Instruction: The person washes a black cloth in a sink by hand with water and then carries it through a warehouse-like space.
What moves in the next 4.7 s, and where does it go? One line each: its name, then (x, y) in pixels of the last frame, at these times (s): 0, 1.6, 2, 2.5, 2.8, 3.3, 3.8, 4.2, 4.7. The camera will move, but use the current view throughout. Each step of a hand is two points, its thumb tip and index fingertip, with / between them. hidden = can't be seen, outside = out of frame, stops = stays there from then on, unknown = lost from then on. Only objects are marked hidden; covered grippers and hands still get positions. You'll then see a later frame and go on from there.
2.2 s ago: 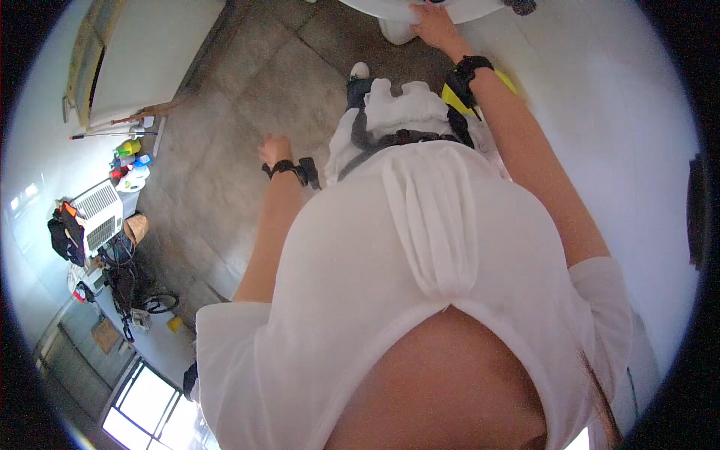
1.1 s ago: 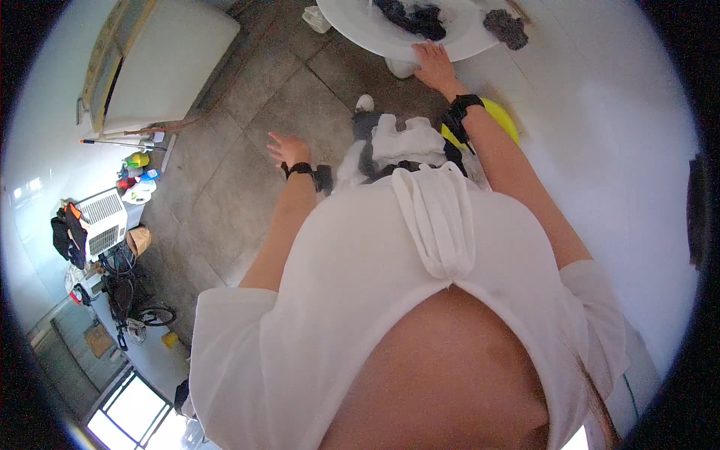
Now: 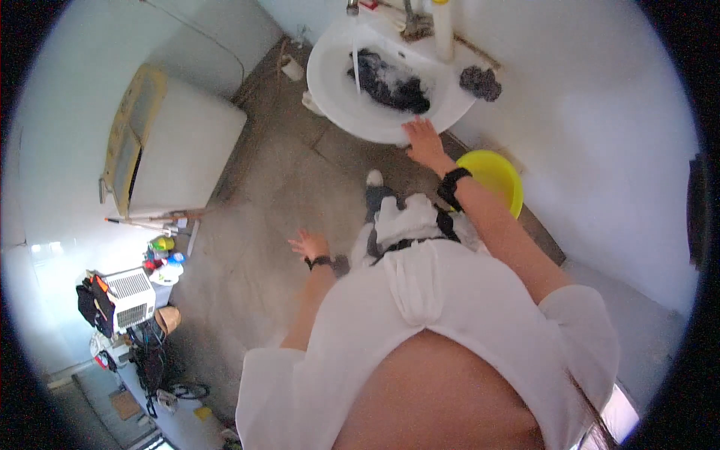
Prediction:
black cloth: (389, 83) (389, 83) (398, 109) (411, 116) (406, 125) (393, 106) (380, 36) (384, 102) (393, 121)
left hand: (315, 237)/(300, 228) (283, 166)/(278, 155) (394, 125)/(404, 111) (393, 154)/(404, 137) (396, 144)/(402, 128) (381, 108)/(385, 100) (370, 65)/(375, 60) (370, 113)/(382, 96) (393, 149)/(400, 125)
right hand: (409, 151)/(404, 126) (468, 76)/(478, 75) (413, 145)/(426, 132) (396, 162)/(412, 153) (405, 158)/(417, 152) (429, 131)/(442, 130) (443, 105)/(460, 103) (420, 142)/(431, 131) (400, 160)/(415, 146)

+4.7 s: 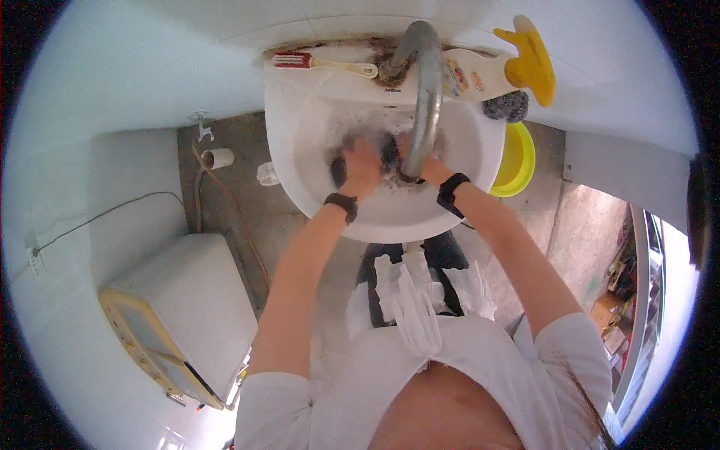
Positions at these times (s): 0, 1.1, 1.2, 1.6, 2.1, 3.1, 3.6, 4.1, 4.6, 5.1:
black cloth: (382, 152) (410, 165) (408, 163) (411, 166) (399, 170) (420, 130) (418, 167) (391, 132) (385, 151) (388, 154)
left hand: (384, 164)/(371, 137) (425, 175)/(418, 165) (423, 174)/(415, 165) (418, 178)/(399, 156) (362, 175)/(366, 161) (367, 173)/(345, 150) (358, 196)/(347, 167) (376, 154)/(391, 132) (383, 169)/(376, 143) (368, 156)/(363, 143)
right hand: (396, 169)/(397, 146) (401, 171)/(400, 138) (399, 168)/(398, 137) (400, 154)/(405, 135) (427, 185)/(421, 156) (503, 134)/(492, 116) (492, 156)/(484, 142) (418, 156)/(409, 132) (398, 166)/(397, 151) (406, 149)/(399, 133)

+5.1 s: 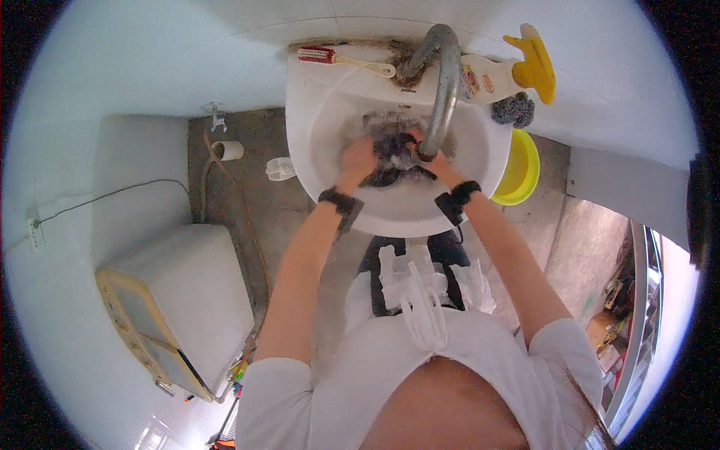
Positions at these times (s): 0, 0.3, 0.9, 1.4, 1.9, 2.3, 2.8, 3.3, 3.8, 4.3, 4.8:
black cloth: (394, 155) (399, 153) (405, 159) (406, 163) (404, 162) (396, 147) (400, 143) (406, 124) (427, 119) (405, 159) (402, 152)
left hand: (374, 156)/(370, 144) (400, 180)/(382, 141) (412, 181)/(406, 148) (408, 177)/(397, 157) (395, 183)/(392, 150) (384, 165)/(371, 140) (378, 146)/(373, 142) (367, 113)/(359, 112) (371, 121)/(361, 110) (369, 167)/(367, 157) (391, 174)/(392, 148)
right hand: (411, 150)/(405, 135) (413, 143)/(408, 128) (421, 161)/(401, 148) (411, 167)/(405, 150) (415, 184)/(406, 155) (410, 162)/(410, 140) (442, 131)/(435, 113) (465, 119)/(462, 105) (492, 122)/(486, 107) (447, 164)/(443, 152) (407, 167)/(409, 144)

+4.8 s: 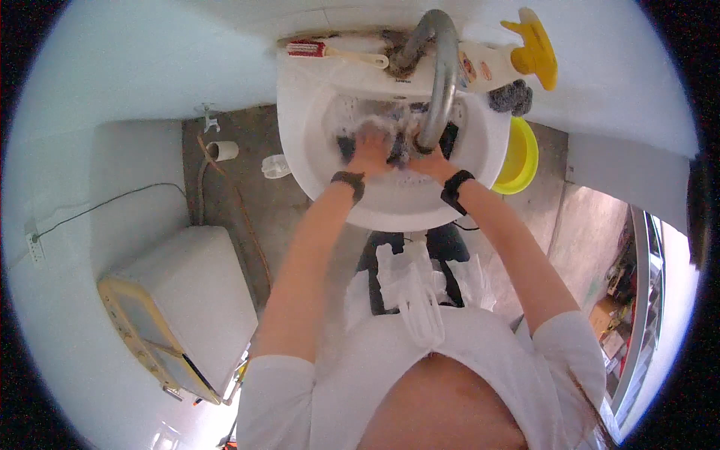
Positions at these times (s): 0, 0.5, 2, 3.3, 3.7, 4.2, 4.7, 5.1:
black cloth: (397, 144) (400, 137) (407, 147) (415, 148) (407, 162) (407, 179) (406, 147) (412, 145)
left hand: (388, 167)/(388, 141) (395, 164)/(391, 142) (412, 169)/(401, 151) (425, 173)/(420, 159) (407, 179)/(400, 162) (395, 197)/(399, 168) (387, 165)/(378, 144) (371, 127)/(373, 120)
right hand: (403, 159)/(404, 136) (410, 144)/(413, 120) (416, 143)/(400, 129) (431, 146)/(412, 130) (420, 170)/(412, 151) (419, 179)/(418, 155) (437, 159)/(438, 143) (439, 152)/(442, 134)

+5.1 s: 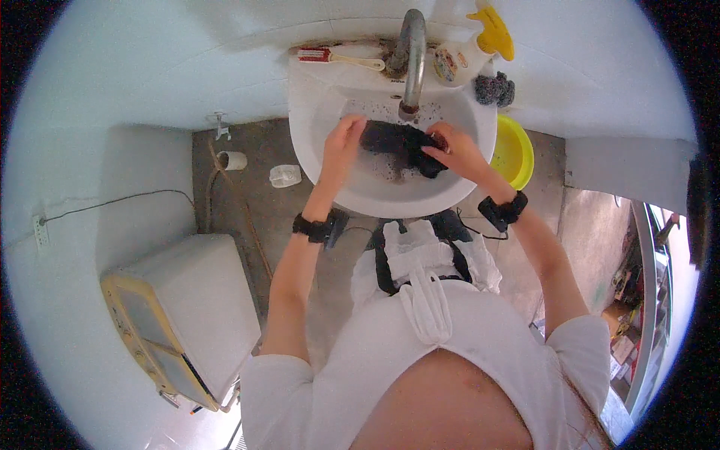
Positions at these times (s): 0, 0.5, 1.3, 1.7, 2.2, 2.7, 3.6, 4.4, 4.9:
black cloth: (402, 144) (404, 143) (415, 106) (403, 139) (398, 153) (392, 151) (398, 147) (398, 156) (390, 159)
left hand: (362, 127)/(364, 121) (402, 142)/(390, 114) (337, 98)/(339, 88) (358, 151)/(360, 143) (385, 170)/(379, 160) (392, 181)/(388, 156) (384, 166)/(386, 153) (385, 181)/(381, 170) (379, 158)/(376, 153)
right hand: (429, 151)/(430, 133) (409, 143)/(405, 127) (518, 91)/(514, 77) (474, 150)/(467, 140) (425, 180)/(430, 181) (408, 181)/(410, 157) (418, 171)/(420, 157) (428, 175)/(425, 164) (405, 167)/(399, 155)

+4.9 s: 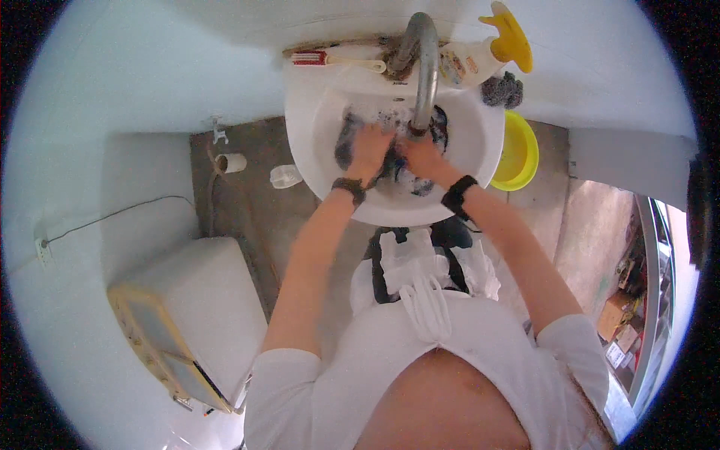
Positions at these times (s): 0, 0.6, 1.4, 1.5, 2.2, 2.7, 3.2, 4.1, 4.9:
black cloth: (395, 148) (404, 147) (411, 145) (411, 143) (411, 152) (413, 149) (417, 157) (425, 144) (416, 159)
left hand: (384, 148)/(380, 143) (375, 148)/(385, 131) (420, 177)/(395, 127) (426, 171)/(410, 128) (422, 163)/(413, 148) (417, 164)/(407, 150) (417, 145)/(417, 133) (429, 170)/(424, 154) (405, 159)/(401, 148)
right hand: (409, 157)/(403, 145) (426, 162)/(425, 139) (422, 158)/(417, 138) (420, 156)/(414, 135) (440, 159)/(441, 124) (424, 153)/(419, 140) (435, 147)/(425, 135) (439, 133)/(429, 126) (411, 171)/(415, 165)

